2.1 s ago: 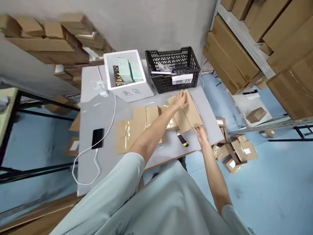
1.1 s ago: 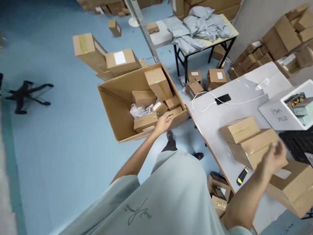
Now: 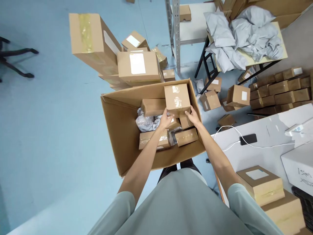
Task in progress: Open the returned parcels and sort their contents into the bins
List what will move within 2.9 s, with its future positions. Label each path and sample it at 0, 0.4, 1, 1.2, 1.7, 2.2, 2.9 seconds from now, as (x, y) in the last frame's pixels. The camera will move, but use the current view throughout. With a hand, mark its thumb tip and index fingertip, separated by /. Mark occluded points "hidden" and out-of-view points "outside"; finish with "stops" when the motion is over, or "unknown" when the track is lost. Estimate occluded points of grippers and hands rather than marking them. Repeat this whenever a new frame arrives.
cardboard box with yellow tape stripe: (177, 99) (180, 111) outside outside outside outside outside
right hand: (183, 109)/(188, 104) (200, 130)/(199, 114) outside outside outside outside outside

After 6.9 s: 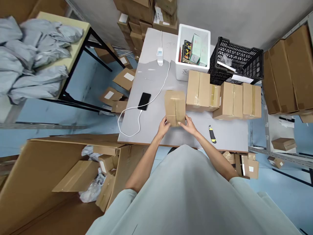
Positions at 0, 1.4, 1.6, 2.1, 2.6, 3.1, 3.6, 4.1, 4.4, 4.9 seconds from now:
flat taped cardboard box: (175, 108) (206, 113) (209, 116) (232, 119) (237, 122) (257, 117) (245, 120) (195, 130) (188, 134) (187, 137)
left hand: (171, 124)/(171, 116) (191, 115)/(189, 111) (190, 120)/(188, 115) (209, 121)/(207, 117) (213, 124)/(210, 120) (238, 121)/(235, 117) (222, 124)/(218, 119) (179, 136)/(177, 128) (175, 142)/(174, 131) (175, 133)/(174, 130)
right hand: (179, 123)/(181, 113) (212, 114)/(212, 109) (214, 119)/(212, 113) (235, 124)/(232, 118) (239, 127)/(236, 121) (259, 122)/(256, 118) (245, 125)/(242, 119) (200, 140)/(201, 126) (196, 142)/(200, 129) (198, 134)/(200, 132)

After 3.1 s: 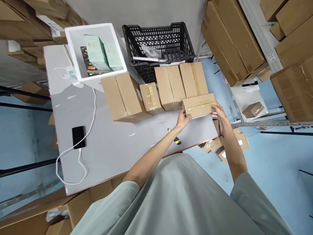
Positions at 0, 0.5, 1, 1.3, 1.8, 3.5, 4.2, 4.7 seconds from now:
flat taped cardboard box: (200, 106) (181, 117) (136, 149) (136, 154) (138, 156) (139, 150) (140, 147) (142, 148)
left hand: (191, 114)/(187, 111) (167, 128)/(165, 123) (124, 165)/(123, 154) (124, 172)/(123, 157) (120, 162)/(123, 156) (119, 158)/(122, 154) (130, 163)/(129, 153) unknown
right hand: (211, 106)/(210, 102) (193, 119)/(194, 110) (147, 159)/(152, 138) (144, 163)/(151, 142) (145, 153)/(153, 145) (152, 146)/(158, 139) (151, 154)/(156, 143) (151, 144)/(157, 140)

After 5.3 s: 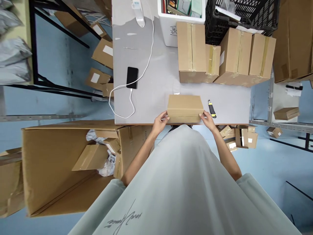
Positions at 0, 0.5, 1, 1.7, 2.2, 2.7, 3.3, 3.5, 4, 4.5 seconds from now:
flat taped cardboard box: (185, 109) (184, 107) (175, 105) (191, 108) (190, 107) (188, 108) (185, 109) (186, 111) (186, 108) (194, 107)
left hand: (170, 117)/(168, 111) (170, 108)/(170, 106) (173, 109)/(167, 100) (181, 112)/(178, 104) (183, 118)/(179, 105) unknown
right hand: (199, 114)/(198, 109) (198, 106)/(197, 104) (190, 106)/(188, 107) (201, 109)/(200, 102) (193, 119)/(198, 104) unknown

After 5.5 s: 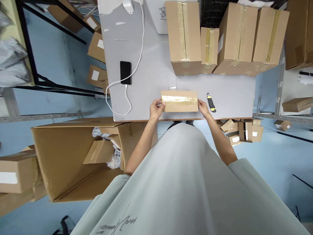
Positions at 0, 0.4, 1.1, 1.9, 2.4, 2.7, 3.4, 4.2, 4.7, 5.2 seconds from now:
black and yellow utility knife: (211, 102) (211, 100) (192, 99) (162, 104) (157, 103) (158, 103) (203, 99) (218, 104) (207, 98) (211, 103)
left hand: (165, 101)/(161, 100) (165, 101)/(161, 99) (165, 105)/(163, 101) (168, 105)/(166, 98) (167, 105)/(166, 98) (167, 105)/(166, 98) (165, 104)/(162, 98) (168, 104)/(163, 100) (188, 111)/(191, 100) (184, 111)/(186, 101)

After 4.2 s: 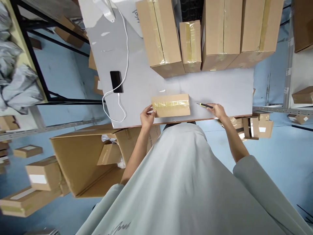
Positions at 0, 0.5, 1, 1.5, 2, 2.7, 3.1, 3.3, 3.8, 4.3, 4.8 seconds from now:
flat taped cardboard box: (171, 105) (165, 103) (165, 104) (164, 106) (163, 106) (164, 104) (168, 105) (170, 105) (168, 99) (165, 102) (165, 106)
black and yellow utility knife: (206, 106) (189, 102) (192, 107) (190, 107) (190, 107) (194, 118) (203, 108) (199, 106) (191, 107) (195, 108) (191, 106)
left hand: (156, 109)/(152, 105) (177, 115)/(179, 103) (173, 115)/(175, 105) (174, 116)/(175, 107) (175, 115)/(175, 106) (175, 114)/(175, 104) unknown
right hand: (205, 106)/(204, 105) (188, 101)/(188, 103) (192, 110)/(191, 108) (190, 109)/(188, 109) (189, 109)/(188, 108) (193, 120)/(193, 119) (201, 110)/(202, 109) (196, 109)/(198, 108) (188, 110)/(190, 108) (193, 111)/(194, 108) (190, 108)/(188, 106)

